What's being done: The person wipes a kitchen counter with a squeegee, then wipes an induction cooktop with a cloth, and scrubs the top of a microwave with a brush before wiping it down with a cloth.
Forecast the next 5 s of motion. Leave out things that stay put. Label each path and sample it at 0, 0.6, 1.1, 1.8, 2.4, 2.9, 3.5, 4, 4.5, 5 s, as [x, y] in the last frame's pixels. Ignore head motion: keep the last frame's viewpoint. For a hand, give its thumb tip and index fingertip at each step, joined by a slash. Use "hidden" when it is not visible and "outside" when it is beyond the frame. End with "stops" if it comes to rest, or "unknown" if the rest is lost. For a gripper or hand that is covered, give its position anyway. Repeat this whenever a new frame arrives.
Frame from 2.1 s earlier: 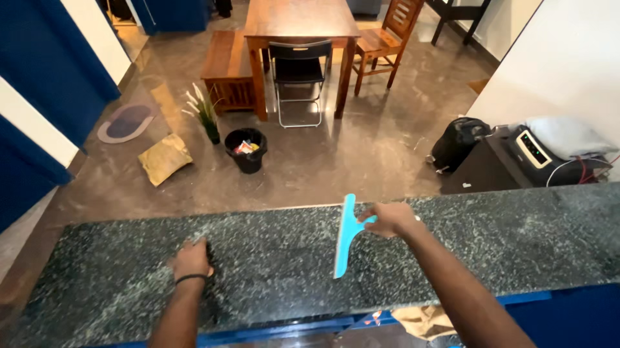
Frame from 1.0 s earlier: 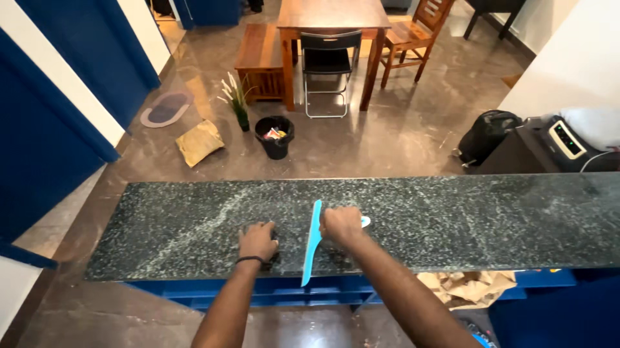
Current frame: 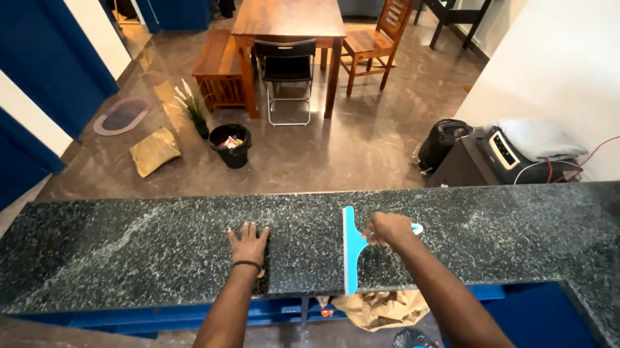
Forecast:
light blue squeegee: [355, 244] [280, 226] [276, 226] [365, 215] [400, 216] [362, 219] [318, 247] [370, 237] [430, 234] [469, 235]
left hand: [258, 270]/[266, 227] [269, 277]/[254, 220] [275, 278]/[252, 226] [257, 280]/[242, 227] [242, 270]/[233, 231] [255, 274]/[240, 228] [268, 243]/[254, 225] [246, 231]/[241, 220] [350, 257]/[350, 221] [341, 233]/[344, 222]
right hand: [370, 240]/[366, 238] [298, 224]/[289, 216] [294, 223]/[285, 219] [384, 214]/[377, 207] [420, 218]/[412, 209] [376, 220]/[369, 209] [335, 246]/[327, 238] [391, 236]/[383, 227] [454, 232]/[441, 224] [496, 236]/[481, 225]

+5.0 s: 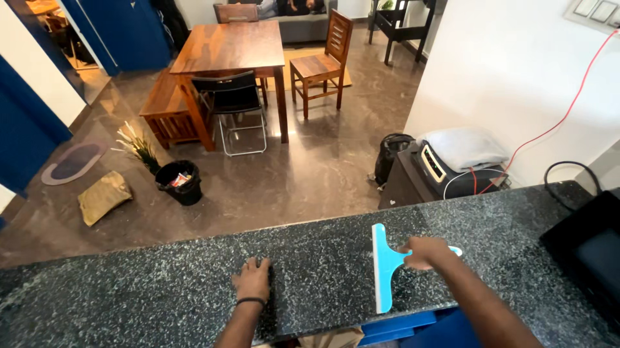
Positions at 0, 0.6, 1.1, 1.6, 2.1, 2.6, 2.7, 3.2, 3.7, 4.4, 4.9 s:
light blue squeegee: [387, 263] [327, 246] [272, 259] [310, 249] [372, 245] [399, 248] [402, 247] [330, 266] [310, 292] [404, 272] [463, 259]
left hand: [262, 276]/[267, 263] [262, 294]/[254, 258] [266, 299]/[248, 250] [259, 286]/[255, 250] [256, 277]/[256, 257] [264, 291]/[259, 256] [266, 292]/[261, 257] [272, 291]/[265, 257] [269, 292]/[263, 258] [260, 284]/[257, 256] [258, 273]/[257, 264]
right hand: [410, 262]/[400, 251] [346, 243]/[333, 231] [287, 254]/[275, 249] [322, 244]/[314, 238] [390, 243]/[383, 236] [419, 246]/[413, 238] [418, 246]/[412, 236] [346, 264]/[335, 253] [322, 283]/[314, 283] [409, 259]/[405, 260] [469, 245]/[467, 247]

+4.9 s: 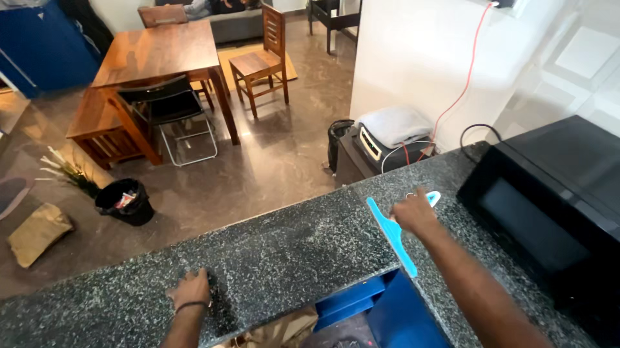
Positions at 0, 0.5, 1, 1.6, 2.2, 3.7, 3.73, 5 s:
light blue squeegee: [393, 232] [323, 227] [282, 234] [328, 225] [359, 225] [408, 212] [404, 209] [402, 217]
left hand: [203, 283]/[203, 274] [266, 255]/[263, 227] [268, 246]/[268, 226] [264, 239]/[263, 226] [259, 239]/[259, 228] [325, 247]/[332, 213] [326, 245]/[332, 213] [325, 232]/[333, 212]
right hand: [397, 218]/[396, 220] [336, 234]/[330, 218] [296, 230]/[285, 225] [344, 227]/[337, 219] [377, 228]/[370, 220] [425, 230]/[422, 211] [421, 226]/[417, 207] [417, 226]/[416, 214]

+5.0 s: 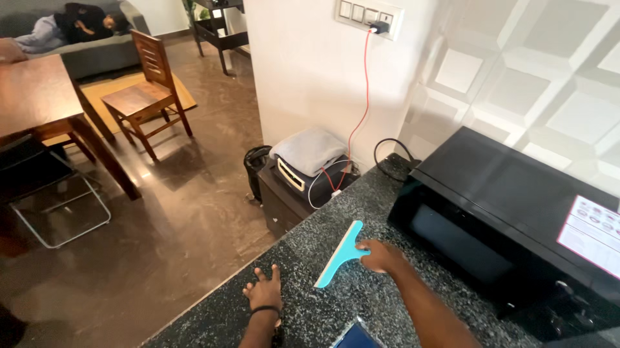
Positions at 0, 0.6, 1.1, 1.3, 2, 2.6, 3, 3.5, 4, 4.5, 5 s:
light blue squeegee: [347, 252] [373, 284] [406, 324] [423, 342] outside [399, 302] [326, 240] [330, 241] [372, 272] [404, 293] [426, 338]
left hand: [271, 292]/[274, 265] [271, 296]/[272, 269] [272, 305]/[271, 288] [274, 316]/[271, 299] outside/[287, 344] [293, 338]/[306, 311] [283, 331]/[293, 315] [267, 316]/[284, 298] [305, 340]/[309, 315] outside/[307, 307] outside/[349, 338]
right hand: [364, 260]/[360, 244] [389, 298]/[388, 282] [422, 343]/[423, 325] outside/[439, 339] outside [407, 330]/[417, 307] [335, 256]/[339, 239] [345, 255]/[342, 240] [391, 293]/[389, 275] [421, 319]/[421, 299] outside/[436, 347]

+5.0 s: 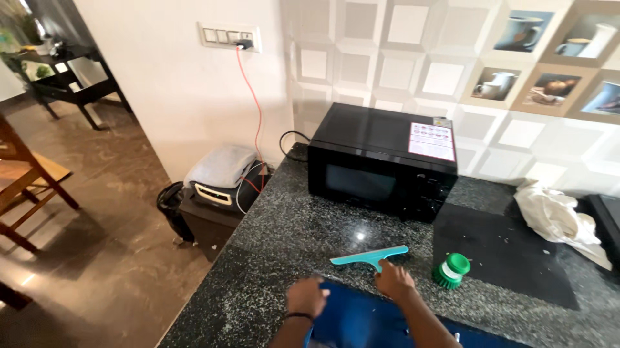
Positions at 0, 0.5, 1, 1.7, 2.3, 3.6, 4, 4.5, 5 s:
light blue squeegee: [372, 257] [374, 277] [380, 235] [390, 236] [368, 277] [349, 299] [351, 301] [344, 284] [365, 284]
green round scrub brush: [451, 271] [451, 271] [448, 267] [450, 287] [454, 290] [464, 303] [463, 303] [464, 303] [459, 302]
left hand: [328, 293]/[320, 287] [385, 288]/[395, 301] [377, 249]/[381, 250] [387, 246]/[392, 252] [360, 292]/[363, 296] [339, 316]/[337, 320] [343, 313]/[341, 322] [334, 289]/[328, 303] [344, 266]/[342, 272]
right hand: [377, 274]/[381, 260] [384, 288]/[382, 281] [448, 265]/[446, 246] [450, 286]/[447, 267] [453, 285]/[450, 268] [464, 294]/[459, 277] [461, 295]/[457, 276] [460, 291]/[458, 276] [452, 289]/[445, 273]

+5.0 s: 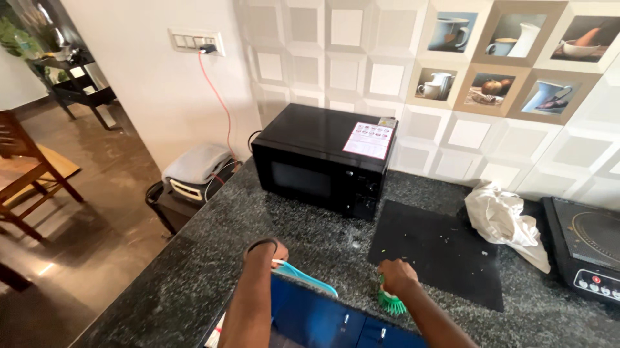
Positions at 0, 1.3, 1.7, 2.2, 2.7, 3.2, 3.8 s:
light blue squeegee: [298, 276] [327, 264] [319, 281] [326, 284] [391, 257] [429, 215] [418, 199]
green round scrub brush: [391, 297] [390, 298] [397, 305] [407, 313] [435, 307] [467, 311] [460, 301]
left hand: [280, 257]/[277, 263] [322, 266]/[311, 273] [311, 285]/[300, 291] [316, 287]/[307, 298] [386, 283]/[370, 271] [422, 243]/[408, 224] [415, 216]/[407, 195]
right hand: [384, 284]/[382, 268] [388, 290]/[381, 275] [400, 300]/[394, 283] [403, 311]/[401, 291] [429, 300]/[428, 285] [459, 306]/[462, 289] [459, 309]/[458, 292]

